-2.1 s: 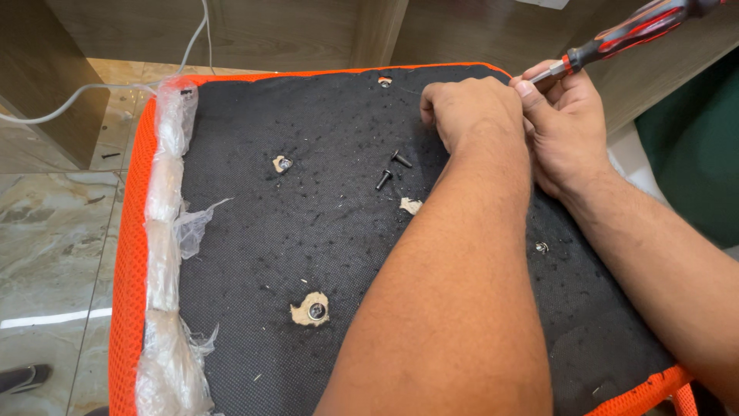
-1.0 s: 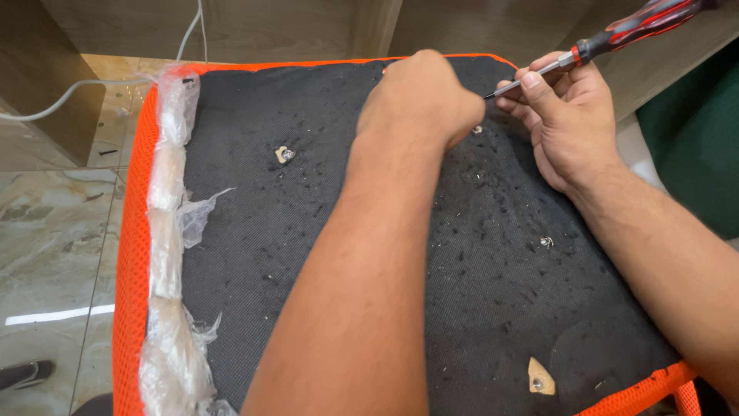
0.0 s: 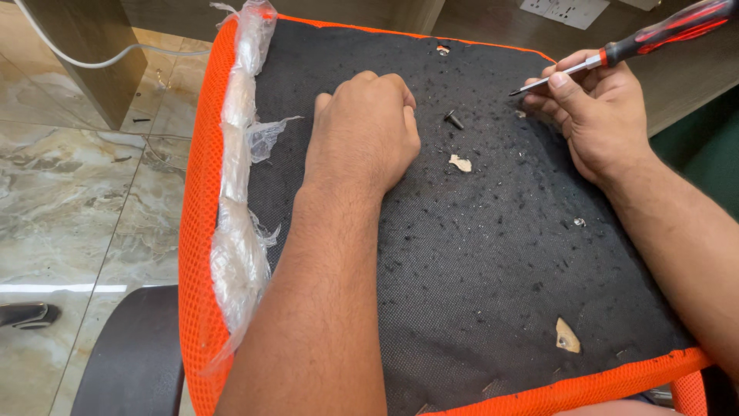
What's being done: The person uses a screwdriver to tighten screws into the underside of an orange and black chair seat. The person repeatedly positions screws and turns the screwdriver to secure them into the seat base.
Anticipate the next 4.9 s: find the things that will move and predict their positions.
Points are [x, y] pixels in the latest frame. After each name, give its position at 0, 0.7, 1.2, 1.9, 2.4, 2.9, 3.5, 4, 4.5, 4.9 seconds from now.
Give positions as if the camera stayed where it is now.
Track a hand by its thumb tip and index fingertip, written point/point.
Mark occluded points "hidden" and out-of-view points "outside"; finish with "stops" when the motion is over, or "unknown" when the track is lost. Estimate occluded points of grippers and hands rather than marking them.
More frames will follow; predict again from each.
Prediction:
red and black screwdriver: [622, 50] [530, 32] [400, 4] [398, 19] [358, 3] outside [348, 3] [382, 1] [362, 5] [381, 7]
left hand: [412, 114]/[406, 109] [339, 118]/[338, 105] [334, 108]/[329, 105] [337, 108]/[338, 112] [341, 110]/[341, 112] [344, 120]/[341, 119] [335, 98]/[345, 110] [338, 101]/[345, 112] [347, 119]/[343, 114] [344, 105]/[344, 111]
right hand: [557, 75]/[560, 67] [479, 75]/[481, 60] [366, 52]/[371, 38] [362, 72]/[368, 58] [353, 66]/[343, 55] [373, 5]/outside [360, 5]/outside [384, 7]/[377, 10] [378, 8]/[348, 3] [352, 51]/[359, 50]

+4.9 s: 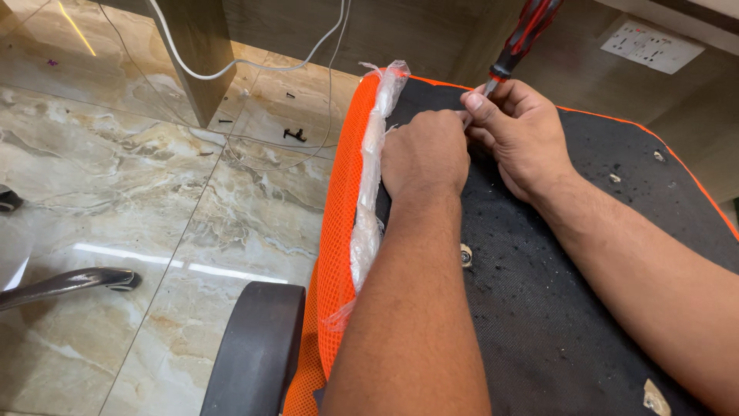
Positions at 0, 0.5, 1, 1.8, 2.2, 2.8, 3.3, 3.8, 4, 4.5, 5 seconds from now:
red and black screwdriver: [505, 62] [484, 65] [494, 71] [489, 74] [529, 54] [526, 60] [522, 64] [503, 68] [497, 70] [498, 69] [507, 73]
left hand: [452, 140]/[447, 145] [449, 149]/[448, 142] [469, 128]/[452, 128] [443, 146]/[442, 154] [454, 142]/[455, 138] [455, 144]/[456, 134] [473, 136]/[470, 138] [454, 157]/[447, 144] [456, 158]/[448, 142] [466, 146]/[446, 136] [456, 157]/[446, 151]
right hand: [472, 96]/[474, 95] [463, 106]/[457, 104] [477, 106]/[459, 101] [470, 113]/[455, 110] [503, 94]/[489, 86] [499, 96]/[488, 90] [498, 99]/[487, 92] [482, 107]/[470, 102] [480, 110]/[469, 102] [481, 111]/[478, 103] [486, 104]/[481, 103]

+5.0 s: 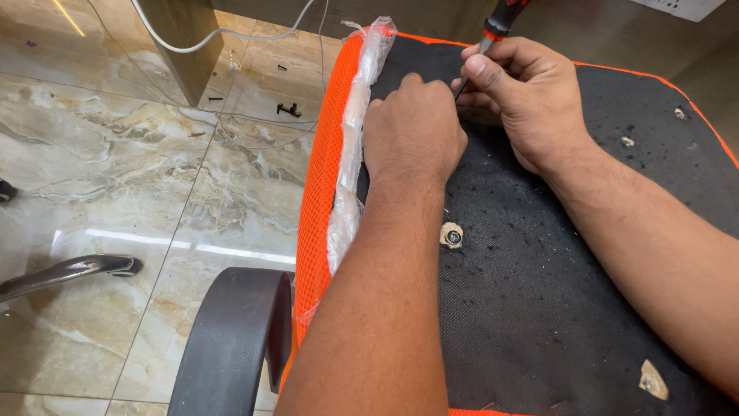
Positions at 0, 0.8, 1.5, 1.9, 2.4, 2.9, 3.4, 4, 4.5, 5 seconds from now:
red and black screwdriver: [500, 22] [496, 19] [491, 21] [504, 24] [496, 24] [494, 25] [494, 21] [535, 19] [589, 10] [590, 14]
left hand: [445, 124]/[435, 118] [459, 102]/[445, 100] [472, 79]/[460, 75] [474, 83]/[464, 76] [481, 85]/[456, 85] [470, 84]/[460, 80] [468, 88]/[447, 79] [448, 137]/[439, 120] [440, 134]/[427, 113] [433, 166]/[422, 128]
right hand: [476, 61]/[471, 61] [476, 63]/[466, 56] [473, 61]/[464, 55] [486, 50]/[472, 43] [510, 24]/[501, 25] [513, 35]/[484, 25] [486, 51]/[487, 16] [524, 41]/[526, 16] [582, 31]/[586, 7] [577, 35]/[573, 19]

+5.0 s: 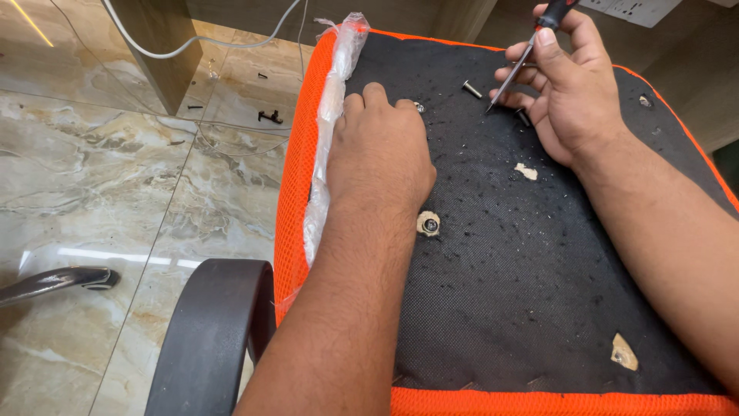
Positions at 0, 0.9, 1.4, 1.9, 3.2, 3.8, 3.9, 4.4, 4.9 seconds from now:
red and black screwdriver: [554, 13] [443, 122] stops
black screw: hidden hidden hidden [607, 75] [593, 98] [606, 83] [609, 77] [612, 67] [603, 85]
left hand: [411, 160]/[398, 124] [536, 43]/[526, 41] [537, 83]/[503, 65] [548, 139]/[534, 113] [576, 125]/[556, 112] [573, 130]/[557, 105] [574, 127]/[560, 102] [599, 122]/[590, 99] [586, 131]/[585, 110]
right hand: [543, 32]/[539, 18] [493, 118]/[486, 109] [513, 114]/[508, 92] [597, 84]/[604, 68] [581, 107]/[587, 96] [593, 92]/[600, 79] [596, 87]/[606, 72] [607, 75]/[617, 63] [611, 88]/[613, 72]

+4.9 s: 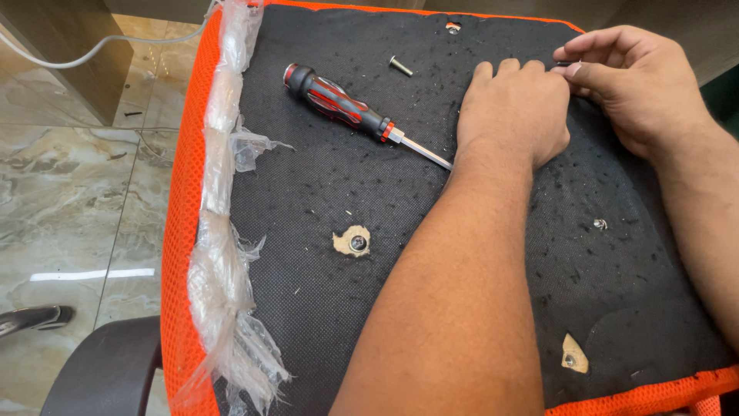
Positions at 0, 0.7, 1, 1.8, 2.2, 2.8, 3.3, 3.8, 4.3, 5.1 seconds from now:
orange and black chair seat: [427, 196] [427, 194] [430, 194] [433, 192] [437, 189] [436, 187] [447, 184] stops
left hand: [545, 120]/[544, 94] [545, 112]/[541, 89] [540, 107]/[535, 84] [512, 107]/[502, 85] [511, 104]/[500, 82] [506, 102]/[495, 83] [511, 100]/[504, 80] [509, 99]/[502, 82] [507, 97]/[496, 75] [431, 75]/[415, 45]
right hand: [572, 66]/[573, 48] [572, 77]/[567, 72] [567, 81]/[557, 70] [524, 79]/[518, 69] [517, 78]/[516, 69] [514, 82]/[514, 74] [519, 74]/[523, 68] [519, 74]/[520, 65] [512, 79]/[515, 70] [504, 82]/[506, 69]

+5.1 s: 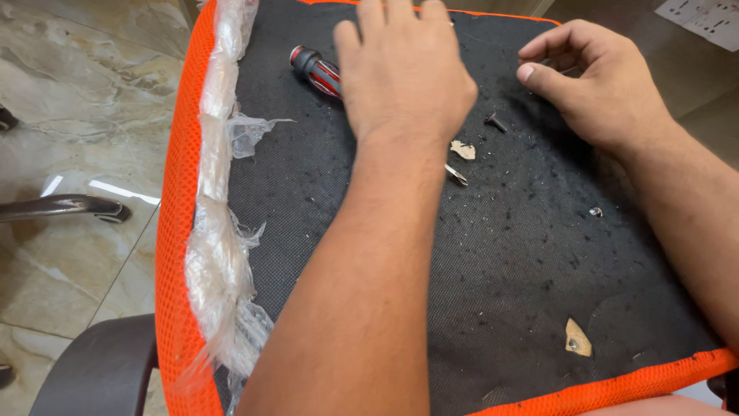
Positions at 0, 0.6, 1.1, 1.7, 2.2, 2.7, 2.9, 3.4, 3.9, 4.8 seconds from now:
red and black screwdriver: [339, 88] [459, 126] [586, 17] [588, 6] outside outside outside outside outside outside
left hand: [438, 58]/[424, 23] [403, 51]/outside [500, 56]/[483, 19] [534, 108]/[525, 102] [534, 110]/[522, 99] [531, 104]/[522, 93] [529, 104]/[519, 95] [528, 107]/[518, 99] [525, 109]/[517, 104] [527, 110]/[519, 105]
right hand: [521, 72]/[526, 57] [428, 146]/[431, 119] outside/[557, 2] [581, 8]/outside [571, 11]/[574, 7] [541, 37]/[546, 26] [531, 36]/[545, 24] [546, 29]/[545, 18] [541, 25]/[543, 15] [558, 31]/[552, 9]

